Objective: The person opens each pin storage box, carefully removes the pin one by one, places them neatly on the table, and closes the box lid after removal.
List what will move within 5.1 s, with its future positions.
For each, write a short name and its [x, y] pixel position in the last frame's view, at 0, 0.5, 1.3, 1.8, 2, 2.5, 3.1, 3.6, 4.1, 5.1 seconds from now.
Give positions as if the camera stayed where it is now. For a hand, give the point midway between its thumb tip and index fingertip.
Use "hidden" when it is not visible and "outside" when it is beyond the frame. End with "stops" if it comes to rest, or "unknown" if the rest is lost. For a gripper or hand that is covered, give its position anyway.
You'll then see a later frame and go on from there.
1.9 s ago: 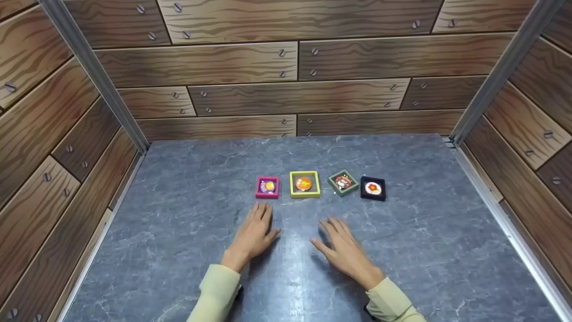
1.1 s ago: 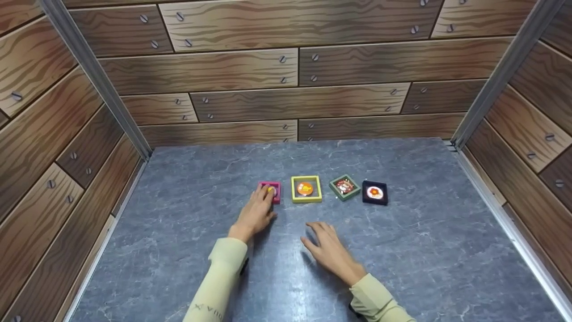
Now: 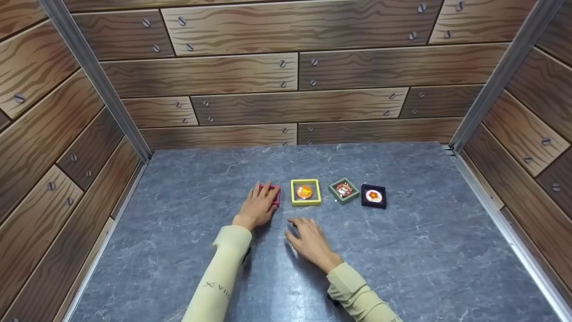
pink square pin box: [272, 196] [272, 196] [274, 208] [279, 217] [280, 219] [282, 225] [281, 230] [279, 232] [277, 235] [274, 241]
left hand: [286, 200] [287, 200] [288, 211] [291, 216] [293, 217] [293, 225] [292, 229] [291, 232] [289, 239] [285, 246]

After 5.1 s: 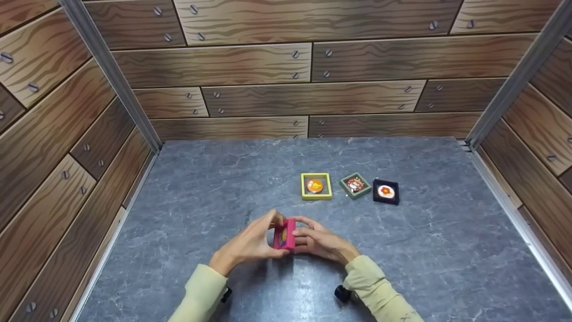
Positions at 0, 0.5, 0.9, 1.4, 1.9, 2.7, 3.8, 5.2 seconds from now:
pink square pin box: [285, 235] [285, 235] [286, 236] [287, 234] [291, 235] [291, 236] [277, 236] [267, 239]
round purple and yellow pin: [282, 236] [283, 236] [285, 237] hidden hidden hidden [278, 237] [270, 239]
left hand: [295, 240] [295, 240] [297, 241] [298, 240] [302, 242] [301, 238] [282, 233] [264, 235]
right hand: [298, 229] [302, 231] [304, 232] [306, 232] [309, 232] [304, 231] [297, 232] [289, 241]

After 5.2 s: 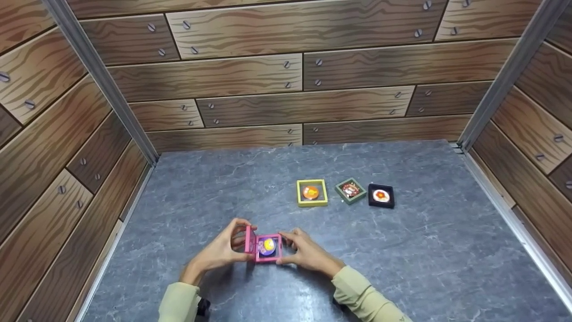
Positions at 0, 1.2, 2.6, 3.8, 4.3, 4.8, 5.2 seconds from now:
round purple and yellow pin: [267, 247] [265, 247] [281, 245] [310, 247] [317, 246] [327, 244] [336, 242]
right hand: [286, 248] [274, 246] [286, 249] [316, 252] [323, 252] [332, 249] [341, 248]

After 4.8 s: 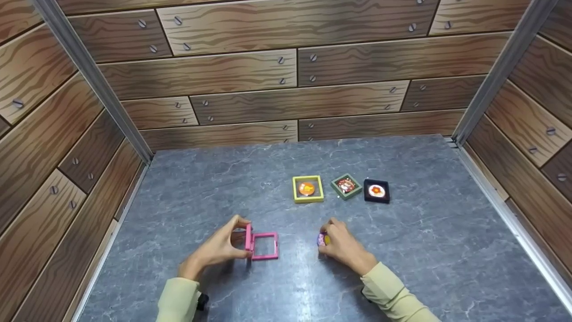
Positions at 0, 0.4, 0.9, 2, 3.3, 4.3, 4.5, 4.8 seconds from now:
round purple and yellow pin: [324, 240] [332, 238] [340, 239] [351, 238] [355, 237] stops
right hand: [329, 244] [337, 244] [344, 243] [356, 243] [357, 241] [316, 234] [304, 238] [291, 240]

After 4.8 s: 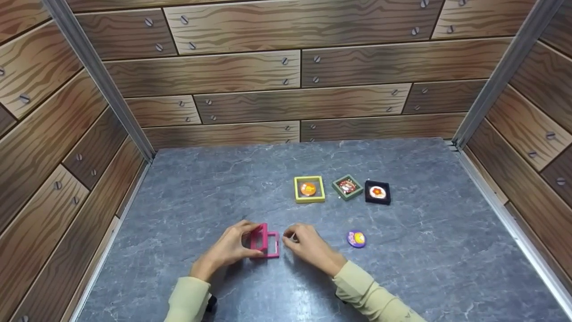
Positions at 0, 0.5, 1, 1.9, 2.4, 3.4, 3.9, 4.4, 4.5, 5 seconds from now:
pink square pin box: [265, 242] [263, 242] [265, 241] [273, 242] [273, 242] [274, 245] stops
left hand: [273, 241] [274, 240] [275, 241] [278, 251] [278, 250] [276, 253] [287, 237] [303, 212] [305, 210] [317, 201]
right hand: [292, 239] [279, 233] [278, 236] [284, 241] [283, 242] [283, 241] [290, 236] [304, 230] [306, 228] [316, 219]

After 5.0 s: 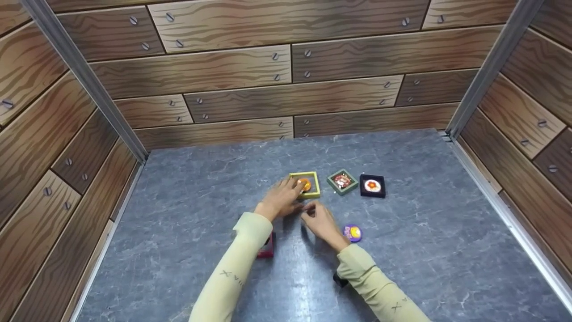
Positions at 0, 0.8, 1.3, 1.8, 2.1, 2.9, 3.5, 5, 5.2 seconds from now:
yellow square box with orange pin: [305, 185] [306, 184] [307, 184] [307, 184] [306, 187] [303, 197] [303, 210] [310, 222] [311, 224]
left hand: [312, 196] [319, 188] [318, 188] [319, 188] [317, 190] [317, 200] [315, 212] [321, 223] [322, 225]
right hand: [312, 215] [325, 202] [325, 201] [324, 202] [322, 205] [323, 208] [320, 215] stops

